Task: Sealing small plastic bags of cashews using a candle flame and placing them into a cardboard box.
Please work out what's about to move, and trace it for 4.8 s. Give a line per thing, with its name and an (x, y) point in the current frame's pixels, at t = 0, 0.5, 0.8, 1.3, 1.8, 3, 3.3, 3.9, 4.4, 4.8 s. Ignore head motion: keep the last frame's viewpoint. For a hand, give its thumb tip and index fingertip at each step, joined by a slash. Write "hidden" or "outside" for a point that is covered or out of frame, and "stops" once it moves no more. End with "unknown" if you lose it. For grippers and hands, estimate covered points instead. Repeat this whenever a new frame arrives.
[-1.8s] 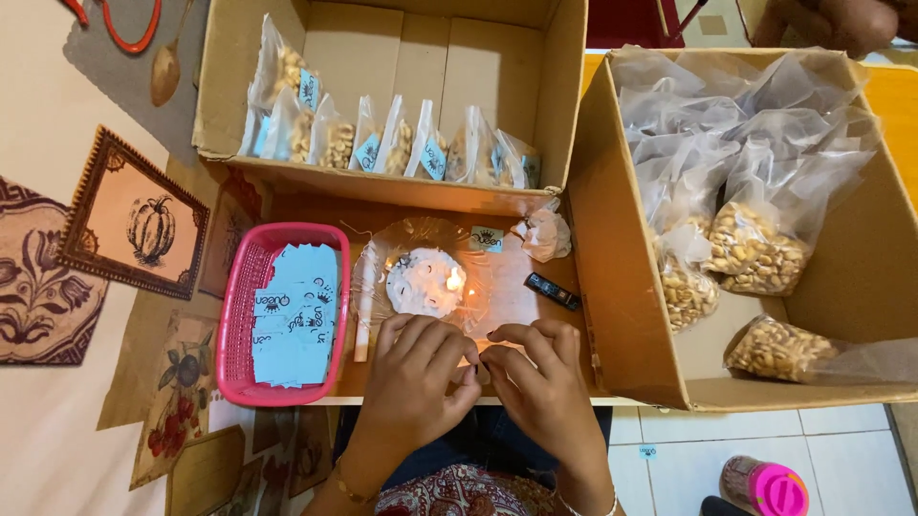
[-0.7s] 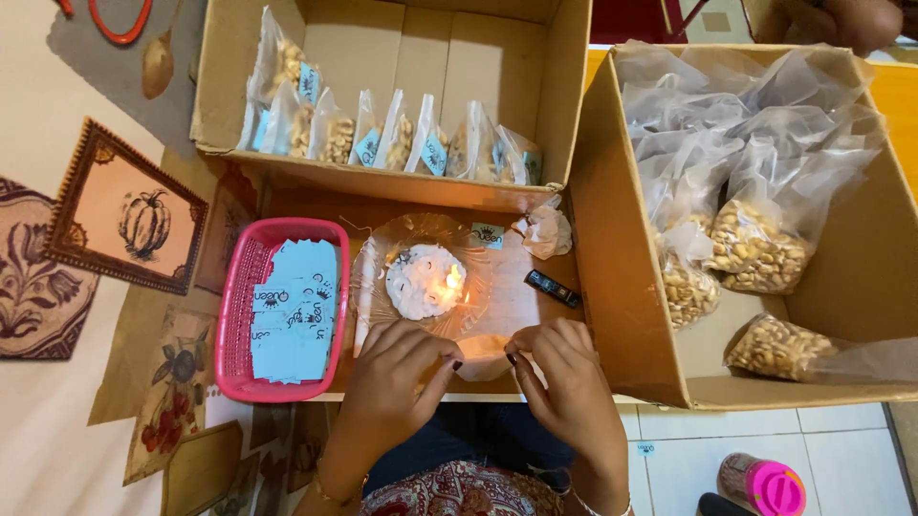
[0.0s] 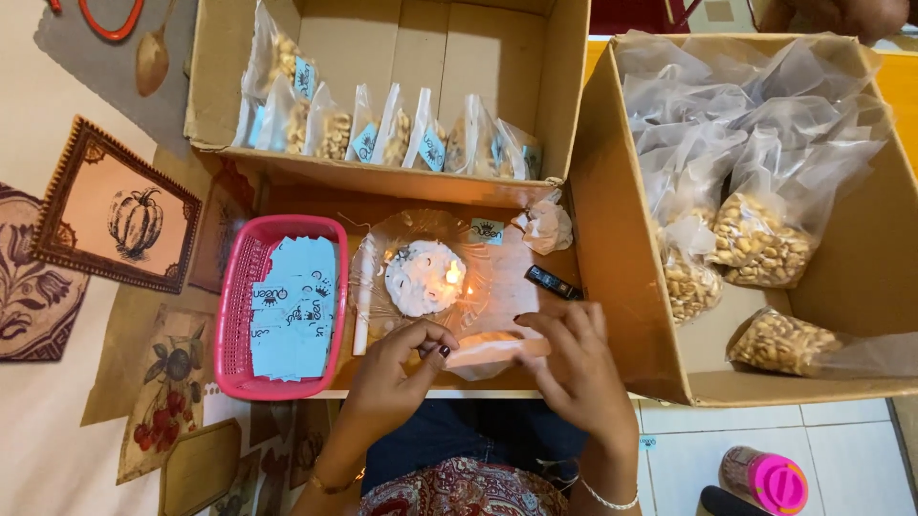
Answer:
left hand: (441, 352)/(454, 350) (455, 367)/(460, 347) (493, 371)/(495, 337) (473, 365)/(485, 349) (481, 364)/(485, 337) (484, 355)/(483, 351) (486, 362)/(489, 339) (470, 351)/(481, 336) (463, 355)/(479, 342) (477, 360)/(478, 351)
right hand: (518, 356)/(520, 318) (511, 361)/(501, 337) (510, 362)/(502, 339) (514, 362)/(510, 346) (517, 356)/(511, 344) (501, 356)/(501, 339) (519, 342)/(512, 339) (520, 344)/(515, 336) (507, 346)/(501, 337) (500, 352)/(497, 340)

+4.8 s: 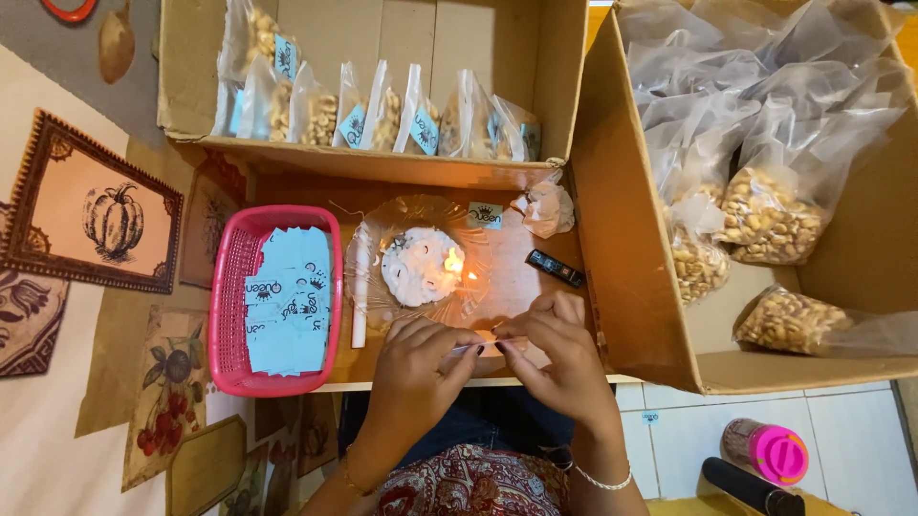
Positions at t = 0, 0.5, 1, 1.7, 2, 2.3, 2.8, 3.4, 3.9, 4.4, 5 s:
left hand: (475, 352)/(476, 342) (479, 355)/(473, 359) (467, 348)/(460, 356) (460, 348)/(455, 354) (471, 350)/(466, 358) (462, 349)/(458, 355) (460, 345)/(458, 351) (455, 350)/(457, 349) (458, 349)/(460, 350) (454, 349)/(460, 351) (434, 355)/(438, 359)
right hand: (498, 344)/(495, 331) (499, 341)/(502, 346) (521, 340)/(518, 321) (522, 333)/(513, 309) (484, 348)/(486, 342) (529, 323)/(537, 323) (473, 347)/(477, 335) (478, 348)/(481, 340) (480, 347)/(484, 339) (481, 350)/(486, 346) (494, 354)/(497, 351)

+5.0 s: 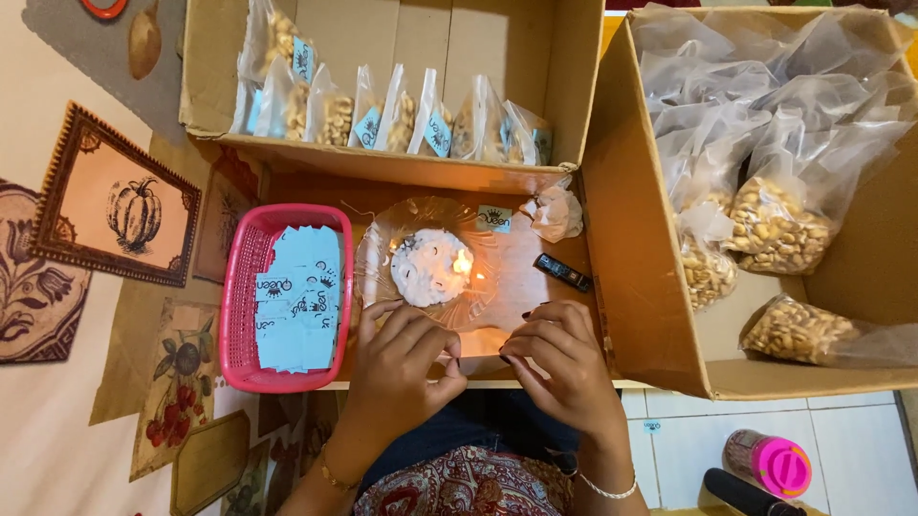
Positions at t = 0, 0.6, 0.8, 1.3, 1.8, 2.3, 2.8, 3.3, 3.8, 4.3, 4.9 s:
small clear plastic bag of cashews: (480, 354) (471, 354) (462, 355) (469, 356) (472, 355) (474, 353) (485, 356) (495, 347) (502, 349) (497, 351) (512, 355)
left hand: (445, 353)/(448, 357) (419, 355)/(421, 361) (412, 362)/(412, 365) (425, 360)/(425, 359) (419, 359)/(427, 359) (446, 365)/(450, 341) (452, 356)/(453, 360) (434, 353)/(432, 339) (470, 349)/(471, 349) (454, 345)/(457, 345) (491, 351)/(494, 350)
right hand: (504, 354)/(507, 351) (504, 353)/(507, 351) (497, 356)/(498, 352) (505, 350)/(506, 346) (509, 351)/(510, 347) (504, 350)/(505, 348) (506, 353)/(507, 349) (530, 341)/(530, 339) (523, 348)/(526, 346) stops

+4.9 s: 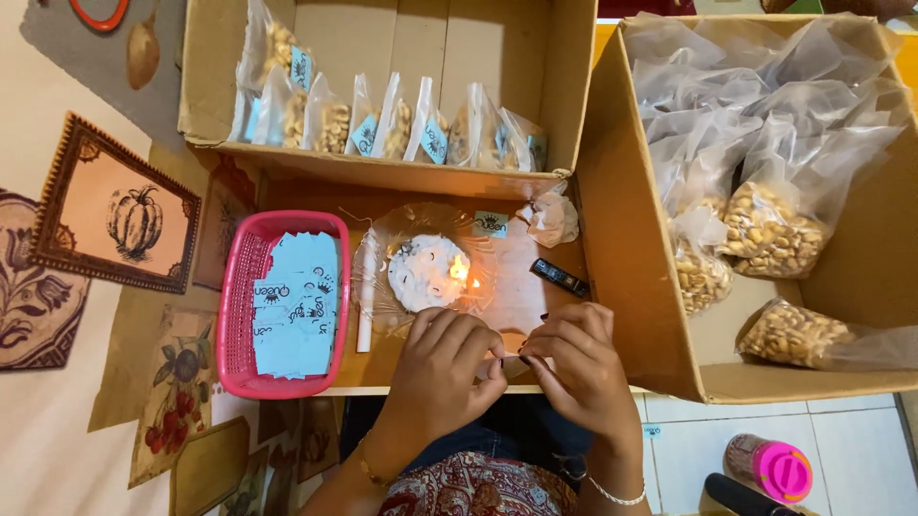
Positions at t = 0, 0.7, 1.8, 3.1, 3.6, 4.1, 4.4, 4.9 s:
small clear plastic bag of cashews: (512, 358) (497, 360) (497, 362) (491, 361) (499, 360) stops
left hand: (491, 355)/(494, 354) (454, 360)/(459, 364) (482, 366)/(478, 364) (453, 352)/(465, 344) (490, 375)/(489, 344) (469, 362)/(471, 355) (489, 367)/(493, 346) (495, 361)/(492, 354)
right hand: (524, 354)/(528, 352) (521, 360)/(523, 357) (513, 363)/(505, 347) (509, 377)/(514, 341) (516, 361)/(517, 347) (522, 360)/(519, 343) (522, 355)/(516, 343) (508, 357)/(507, 353)

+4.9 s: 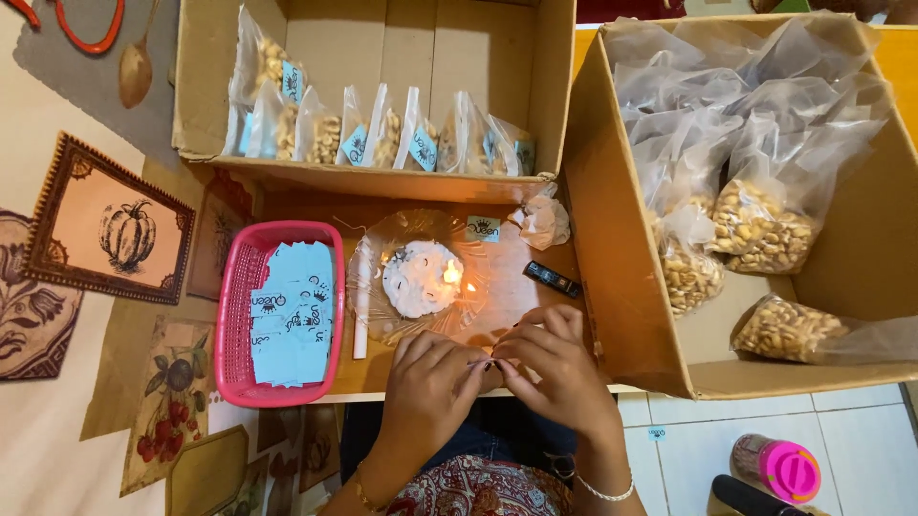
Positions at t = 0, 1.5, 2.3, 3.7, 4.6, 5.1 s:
left hand: (486, 364)/(482, 358) (460, 380)/(458, 378) (475, 378)/(472, 372) (404, 386)/(407, 381) (482, 369)/(481, 366) (443, 376)/(443, 372)
right hand: (498, 360)/(497, 356) (544, 335)/(546, 329) (484, 374)/(484, 355) (529, 353)/(528, 345) (524, 359)/(523, 356) (527, 356)/(522, 353)

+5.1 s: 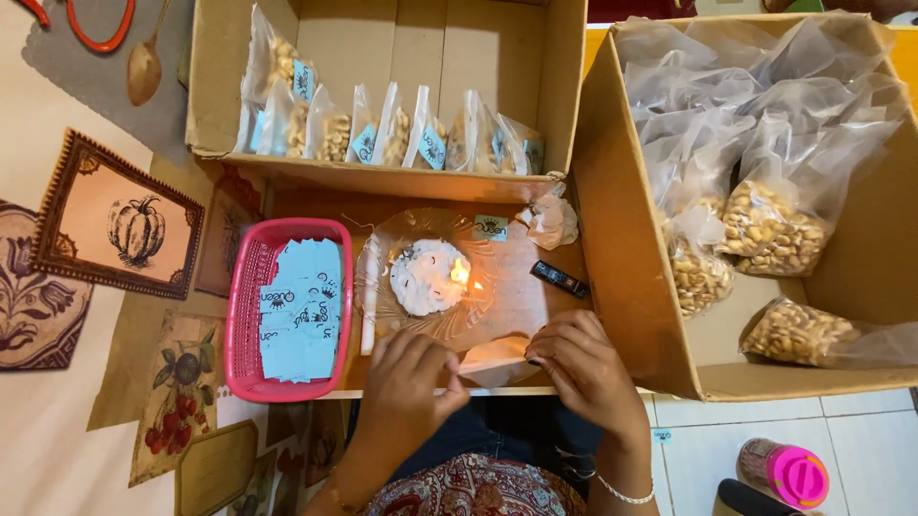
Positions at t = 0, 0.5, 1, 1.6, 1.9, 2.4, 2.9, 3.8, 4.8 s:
small clear plastic bag of cashews: (496, 363) (509, 362) (485, 347) stops
left hand: (450, 375)/(450, 370) (504, 365)/(506, 348) (467, 327)/(470, 323) (462, 307)/(463, 313) (464, 307)/(463, 311) (461, 303)/(462, 307) (459, 301)/(458, 308) (452, 307)/(449, 314) (459, 308)/(456, 311)
right hand: (535, 355)/(530, 352) (516, 349)/(516, 342) (520, 305)/(512, 299) (497, 295)/(492, 302) (500, 296)/(496, 296) (498, 280)/(494, 287) (499, 281)/(495, 288) (486, 283)/(484, 289) (499, 287)/(489, 289)

